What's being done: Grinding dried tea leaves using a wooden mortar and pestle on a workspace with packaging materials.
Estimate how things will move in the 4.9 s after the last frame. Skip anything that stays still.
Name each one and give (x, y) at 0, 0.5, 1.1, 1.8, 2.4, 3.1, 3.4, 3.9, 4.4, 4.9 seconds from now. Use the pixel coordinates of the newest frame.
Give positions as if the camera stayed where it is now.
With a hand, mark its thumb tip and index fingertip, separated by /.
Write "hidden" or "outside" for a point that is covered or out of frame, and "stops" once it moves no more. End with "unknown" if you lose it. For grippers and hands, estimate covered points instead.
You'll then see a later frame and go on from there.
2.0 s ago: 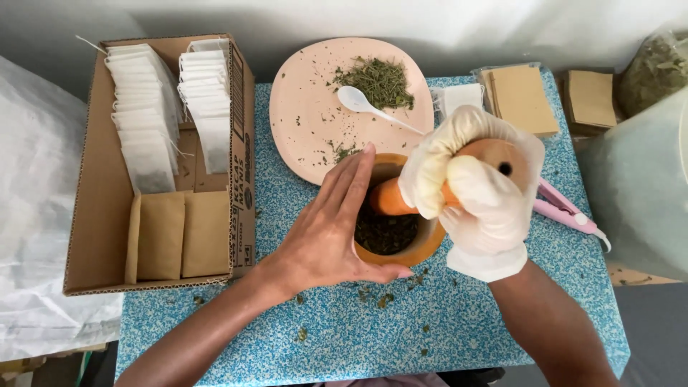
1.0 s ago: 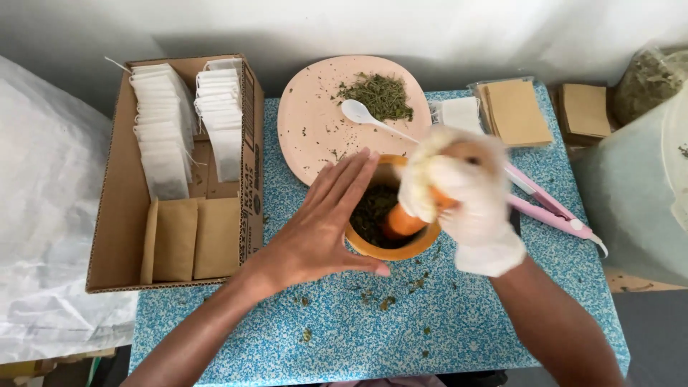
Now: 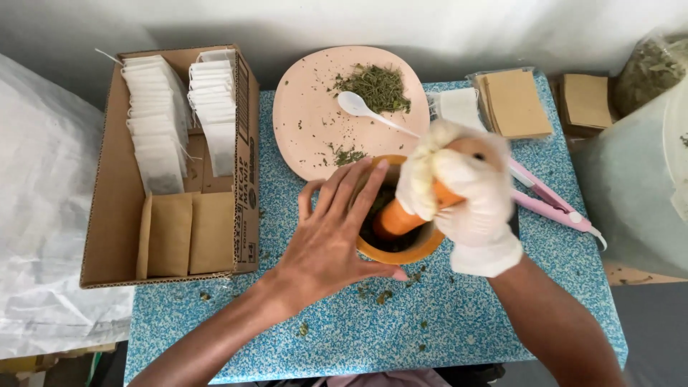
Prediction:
orange wooden pestle: (430, 193) (433, 189) (427, 189) (438, 184) (435, 179) (432, 180) (422, 180) (430, 183) (429, 180) (424, 182)
left hand: (406, 284)/(380, 165) (414, 281)/(380, 171) (394, 283)/(372, 164) (400, 274)/(368, 178) (396, 281)/(362, 175) (389, 277)/(366, 170) (399, 286)/(365, 178) (399, 291)/(362, 189) (402, 292)/(365, 173) (398, 287)/(368, 172)
right hand: (427, 160)/(413, 153) (452, 146)/(431, 152) (428, 153)/(414, 171) (452, 142)/(434, 142) (470, 122)/(447, 155) (461, 125)/(446, 145) (430, 136)/(413, 163) (437, 133)/(436, 155) (432, 128)/(422, 141) (420, 126)/(419, 140)

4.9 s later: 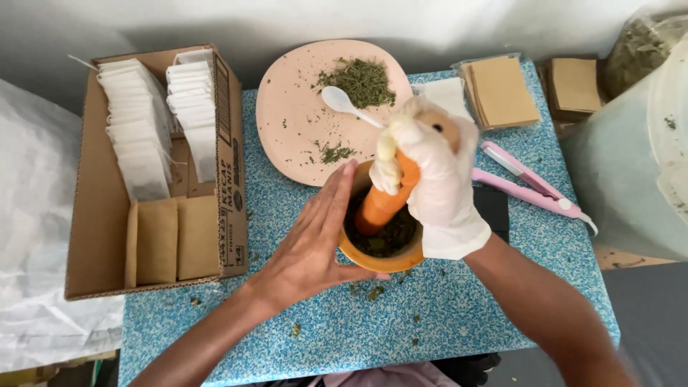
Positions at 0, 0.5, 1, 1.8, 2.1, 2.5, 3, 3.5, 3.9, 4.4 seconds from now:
orange wooden pestle: (401, 177) (404, 175) (414, 169) (404, 172) (411, 176) (415, 179) (413, 180) (408, 175) (414, 180) (408, 183)
left hand: (385, 284)/(348, 168) (384, 279)/(348, 169) (397, 289)/(345, 177) (383, 293)/(356, 172) (401, 283)/(356, 178) (400, 282)/(353, 181) (402, 283)/(355, 180) (399, 290)/(356, 179) (392, 292)/(363, 175) (394, 291)/(366, 179)
right hand: (394, 120)/(394, 135) (412, 109)/(397, 147) (445, 91)/(436, 111) (423, 97)/(409, 124) (422, 110)/(409, 141) (427, 110)/(409, 155) (418, 120)/(409, 148) (421, 107)/(407, 140) (422, 121)/(414, 144) (413, 123)/(402, 152)

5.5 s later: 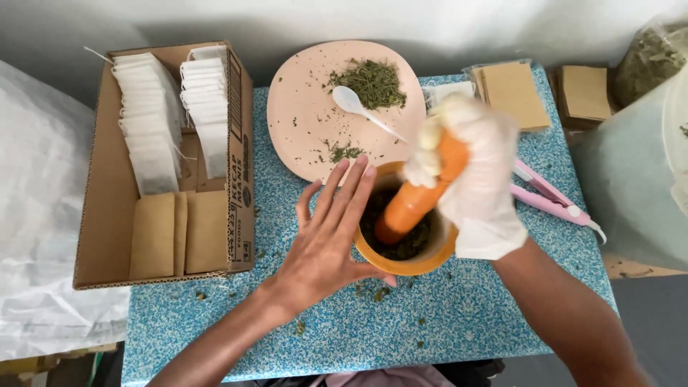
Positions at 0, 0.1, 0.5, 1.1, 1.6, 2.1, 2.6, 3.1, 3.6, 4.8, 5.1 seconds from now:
orange wooden pestle: (428, 180) (446, 163) (430, 177) (431, 178) (426, 181) (427, 186) (427, 180) (422, 188) (419, 177) (455, 156) (417, 185)
left hand: (400, 289)/(367, 173) (391, 291)/(376, 176) (396, 290)/(370, 177) (391, 284)/(371, 183) (397, 285)/(372, 178) (395, 287)/(374, 175) (404, 283)/(364, 185) (402, 279)/(364, 186) (400, 289)/(380, 179) (402, 286)/(382, 173) (391, 285)/(387, 164)
right hand: (441, 111)/(436, 127) (486, 85)/(461, 121) (437, 116)/(426, 145) (447, 112)/(429, 145) (436, 118)/(419, 156) (436, 132)/(420, 155) (444, 129)/(428, 155) (420, 138)/(410, 179) (421, 122)/(421, 145) (508, 63)/(476, 105) (424, 112)/(417, 146)

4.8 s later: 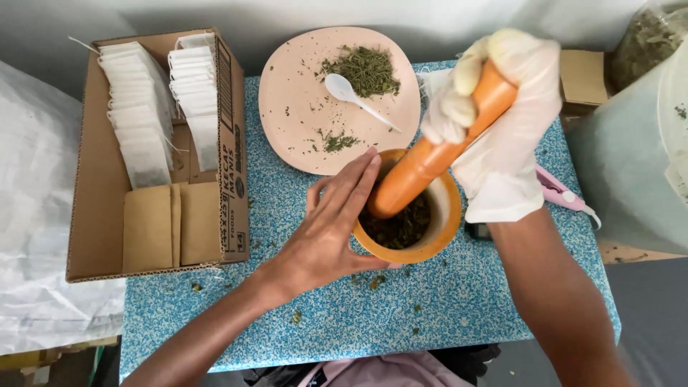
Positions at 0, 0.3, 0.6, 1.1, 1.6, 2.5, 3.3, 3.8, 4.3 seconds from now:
orange wooden pestle: (446, 140) (408, 171) (403, 165) (403, 164) (414, 156) (414, 155) (450, 134) (428, 155) (427, 158)
left hand: (397, 273)/(375, 160) (385, 272)/(380, 151) (397, 282)/(370, 158) (403, 279)/(363, 153) (396, 272)/(364, 156) (403, 280)/(366, 167) (410, 280)/(373, 167) (409, 278)/(370, 163) (403, 279)/(373, 158)
right hand: (499, 42)/(467, 87) (414, 95)/(408, 131) (414, 88)/(408, 110) (409, 102)/(404, 124) (430, 73)/(416, 107) (425, 74)/(418, 103) (502, 36)/(474, 75) (448, 77)/(443, 104) (445, 84)/(430, 119)

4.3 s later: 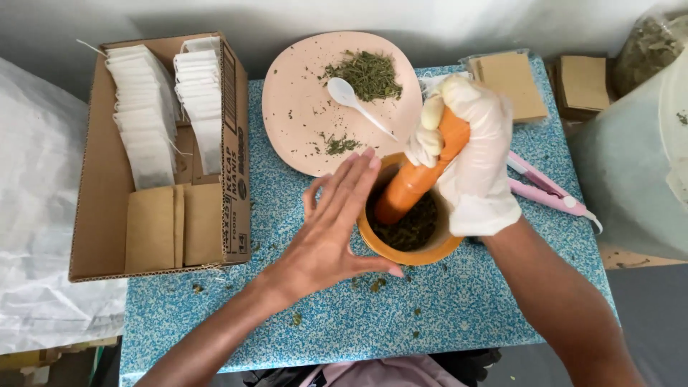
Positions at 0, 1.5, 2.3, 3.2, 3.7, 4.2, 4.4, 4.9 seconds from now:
orange wooden pestle: (428, 161) (458, 145) (445, 160) (461, 148) (467, 141) (441, 153) (442, 161) (463, 148)
left hand: (403, 281)/(374, 161) (410, 271)/(375, 172) (401, 272)/(376, 165) (405, 270)/(376, 168) (411, 276)/(377, 169) (407, 270)/(372, 160) (405, 266)/(377, 162) (402, 261)/(370, 163)
right hand: (446, 88)/(431, 123) (510, 60)/(491, 100) (483, 79)/(458, 123) (522, 67)/(498, 91) (546, 60)/(501, 102) (485, 84)/(459, 114) (483, 89)/(460, 120) (529, 65)/(505, 85)

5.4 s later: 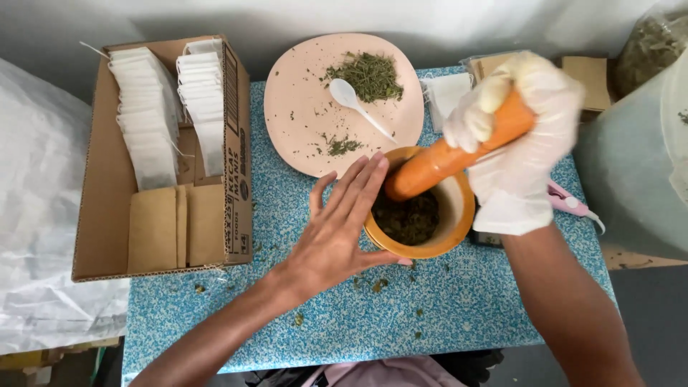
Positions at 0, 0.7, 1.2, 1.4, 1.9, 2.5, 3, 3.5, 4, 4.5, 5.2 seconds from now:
orange wooden pestle: (462, 145) (470, 160) (434, 200) (433, 160) (434, 168) (438, 162) (451, 150) (448, 169) (427, 185) (433, 159) (438, 161)
left hand: (409, 270)/(382, 166) (403, 271)/(392, 152) (402, 273)/(382, 156) stops
right hand: (526, 69)/(495, 105) (532, 87)/(505, 116) (407, 193)/(412, 220) (430, 140)/(421, 144) (445, 147)/(422, 167) (451, 110)/(436, 138) (462, 108)/(447, 111) (423, 156)/(434, 183) (405, 159)/(406, 179) (439, 110)/(435, 122) (466, 108)/(439, 139)

